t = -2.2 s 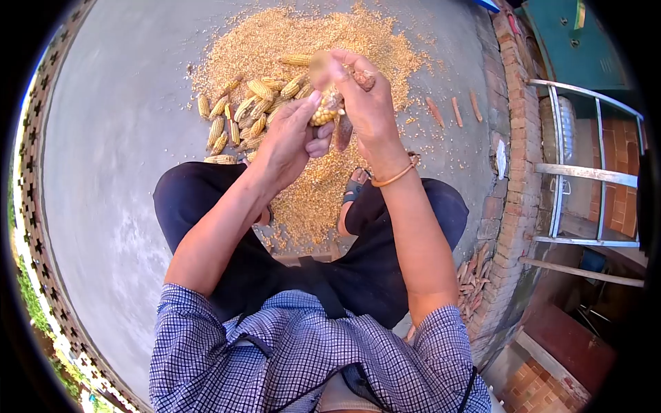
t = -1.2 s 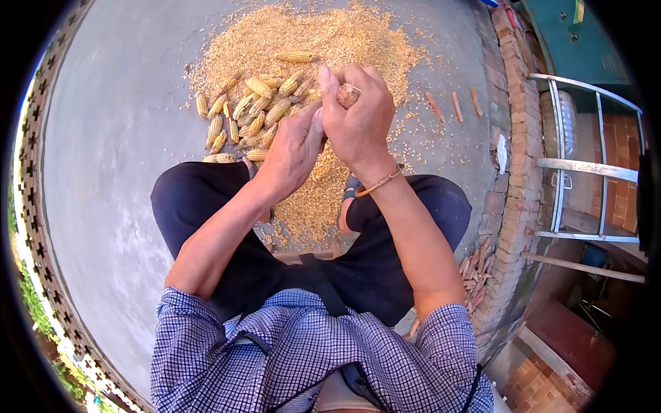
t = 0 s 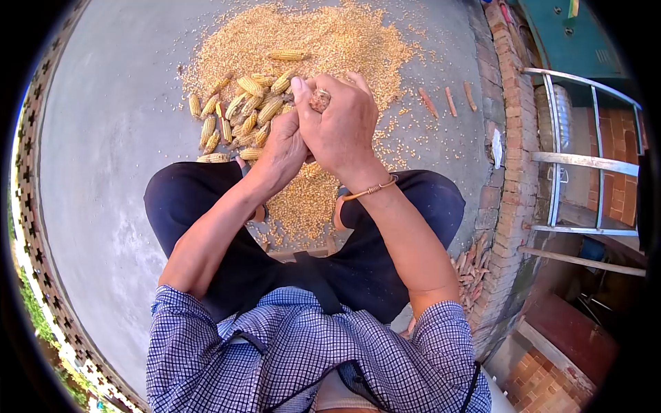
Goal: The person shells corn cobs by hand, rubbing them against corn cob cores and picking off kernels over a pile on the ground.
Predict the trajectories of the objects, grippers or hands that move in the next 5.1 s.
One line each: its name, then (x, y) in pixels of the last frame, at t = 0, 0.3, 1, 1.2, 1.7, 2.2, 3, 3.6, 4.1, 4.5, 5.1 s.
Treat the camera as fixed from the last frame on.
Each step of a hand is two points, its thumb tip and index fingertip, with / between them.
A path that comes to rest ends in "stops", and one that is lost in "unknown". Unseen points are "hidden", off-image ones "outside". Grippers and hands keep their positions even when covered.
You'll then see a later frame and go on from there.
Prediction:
small yellow corn cob: (308, 116) (327, 98) (299, 104) (295, 121) (308, 116) (320, 111) (303, 108) (298, 99) (293, 103) (293, 103) (290, 108)
reddish bare cob core: (320, 102) (362, 105) (344, 95) (316, 109) (308, 120) (358, 116) (351, 120) (346, 130) (340, 125) stops
left hand: (319, 107)/(331, 121) (301, 93)/(323, 102) (289, 95)/(301, 106) (293, 95)/(304, 115) (299, 99)/(304, 97) (302, 92)/(325, 117) (293, 87)/(317, 112) (286, 85)/(312, 107) (277, 83)/(291, 99) (282, 78)/(300, 99) (275, 85)/(292, 99)
right hand: (294, 87)/(308, 94) (374, 39)/(346, 51) (303, 73)/(312, 80) (283, 92)/(313, 103) (273, 99)/(292, 84) (381, 35)/(348, 57) (313, 90)/(309, 83) (330, 70)/(310, 76) (307, 92)/(307, 82) (316, 91)/(314, 82) (302, 105)/(306, 93)

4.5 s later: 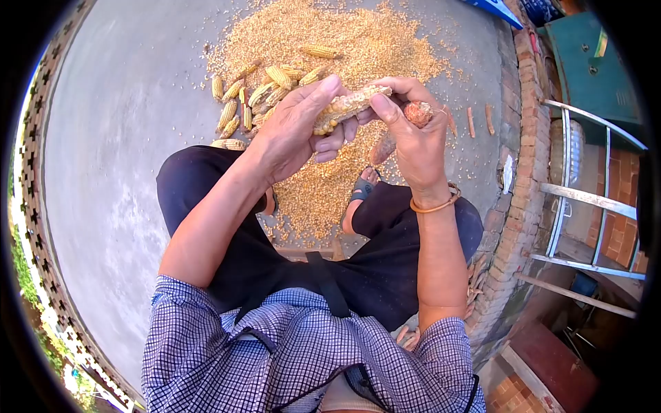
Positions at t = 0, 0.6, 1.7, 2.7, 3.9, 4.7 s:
small yellow corn cob: (349, 105) (343, 109) (350, 96) (350, 98) (348, 103) (336, 87)
reddish bare cob core: (396, 135) (393, 137) (391, 137) (387, 135) (404, 137) (383, 145)
left hand: (345, 78)/(355, 102) (330, 83)/(343, 101) (348, 111)/(358, 82) (329, 85)/(350, 89) (325, 79)/(343, 90) (338, 99)/(329, 67)
right hand: (374, 98)/(372, 88) (358, 110)/(363, 98) (386, 94)/(380, 85) (377, 99)/(374, 83) (358, 114)/(367, 96) (347, 115)/(342, 111)

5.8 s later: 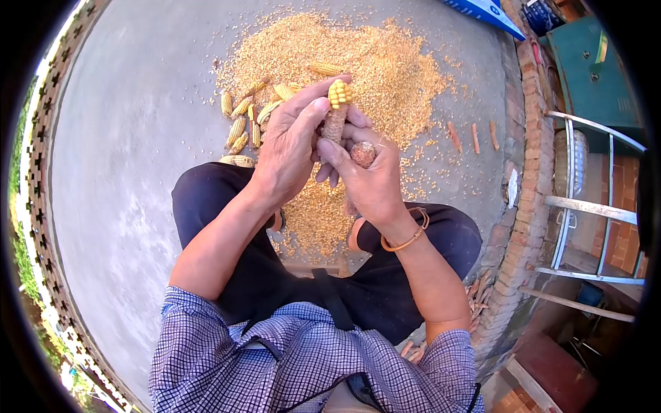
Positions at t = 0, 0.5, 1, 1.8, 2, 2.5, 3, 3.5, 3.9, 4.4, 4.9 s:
small yellow corn cob: (335, 116) (331, 123) (336, 128) (341, 124) (341, 124) (337, 124) (336, 126) (333, 127) (334, 130) (328, 134) (330, 128)
left hand: (323, 96)/(349, 84) (321, 82)/(359, 86) (332, 92)/(366, 91) (335, 103)/(361, 86) (334, 109)/(363, 86) (332, 87)/(367, 93) (325, 86)/(363, 94) (333, 93)/(365, 87) (331, 88)/(369, 82) (329, 88)/(361, 81) (318, 78)/(362, 77)
right hand: (319, 145)/(317, 136) (307, 153)/(315, 150) (311, 155)/(315, 152) (317, 154)/(319, 148) (316, 153)/(320, 147) (318, 153)/(319, 152) (316, 152)/(318, 150) (323, 155)/(319, 155) (326, 160)/(322, 158) (317, 158)/(318, 151) (312, 157)/(325, 153)

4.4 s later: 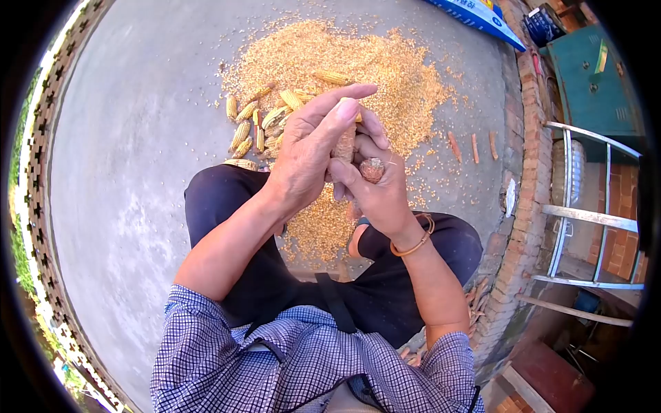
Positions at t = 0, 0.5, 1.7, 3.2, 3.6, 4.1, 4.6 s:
small yellow corn cob: (344, 141) (346, 136) (353, 138) (351, 143) (356, 139) (352, 135) (369, 129)
reddish bare cob core: (370, 176) (368, 175) (376, 182) (378, 185) (380, 185) (374, 187) (392, 178)
left hand: (349, 98)/(376, 93) (338, 88)/(377, 90) (341, 95)/(377, 99) (344, 93)/(376, 101) (346, 94)/(378, 99) (340, 96)/(372, 100) (359, 109)/(376, 103)
right hand: (332, 164)/(332, 158) (327, 163)/(338, 159) (335, 162)/(340, 156) (346, 161)/(341, 157) (350, 159)/(347, 141) (342, 160)/(343, 150) (357, 155)/(370, 147)

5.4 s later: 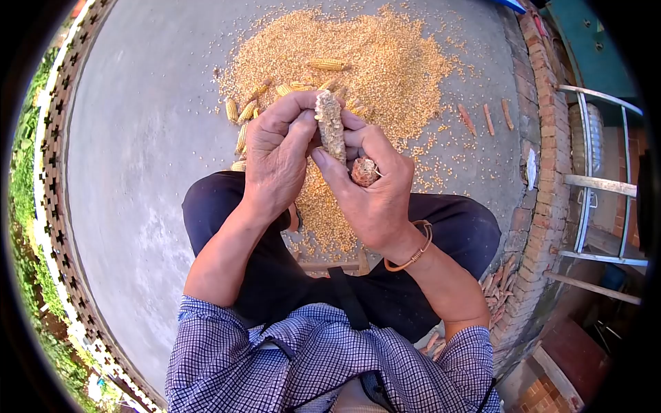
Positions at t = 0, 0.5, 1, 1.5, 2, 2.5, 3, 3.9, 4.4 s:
small yellow corn cob: (330, 127) (329, 122) (325, 121) (312, 118) (323, 128) (320, 114) (321, 120) (515, 215) hidden
reddish bare cob core: (364, 176) (369, 174) (368, 171) (375, 173) (370, 186) (368, 187) (359, 195) hidden hidden
left hand: (309, 107)/(334, 97) (307, 108)/(329, 96) (303, 110)/(330, 96) (286, 94)/(315, 76) (303, 110)/(323, 92) (301, 105)/(314, 88) (291, 103)/(310, 89) (259, 94)/(270, 75) (298, 97)/(299, 76)
right hand: (322, 153)/(336, 118) (322, 153)/(328, 119) (322, 152)/(319, 132) (325, 154)/(325, 137) (346, 134)/(330, 138) (338, 137)/(325, 136) (344, 139)/(325, 151) (522, 220)/(526, 223) (519, 269)/(519, 268)

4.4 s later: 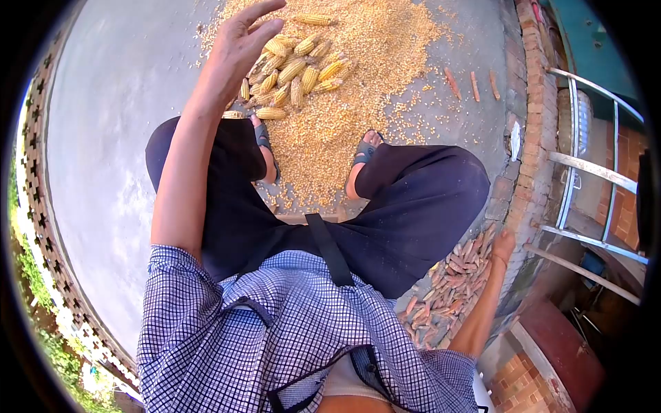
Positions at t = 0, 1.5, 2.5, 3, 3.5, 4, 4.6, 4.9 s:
reddish bare cob core: hidden (470, 83) (469, 82) (404, 48) (397, 41) (361, 68) (414, 68) (394, 64)
yellow corn cob with dark kernels: (327, 86) (330, 86) (373, 2) (314, 7) (329, 16) (325, 53) (353, 49) (346, 46)
left hand: (286, 19)/(288, 7) (327, 90)/(326, 88) outside/(402, 21) outside/(348, 13) (339, 42)/(337, 17) (334, 89)/(349, 71) (366, 90)/(365, 64) (363, 86)/(357, 66)
right hand: (501, 232)/(501, 231) (462, 65)/(470, 50) (454, 46)/(464, 45) (394, 1)/(389, 2) (390, 0)/outside (324, 45)/(350, 49) (406, 16)/(389, 22) (360, 31)/(360, 26)

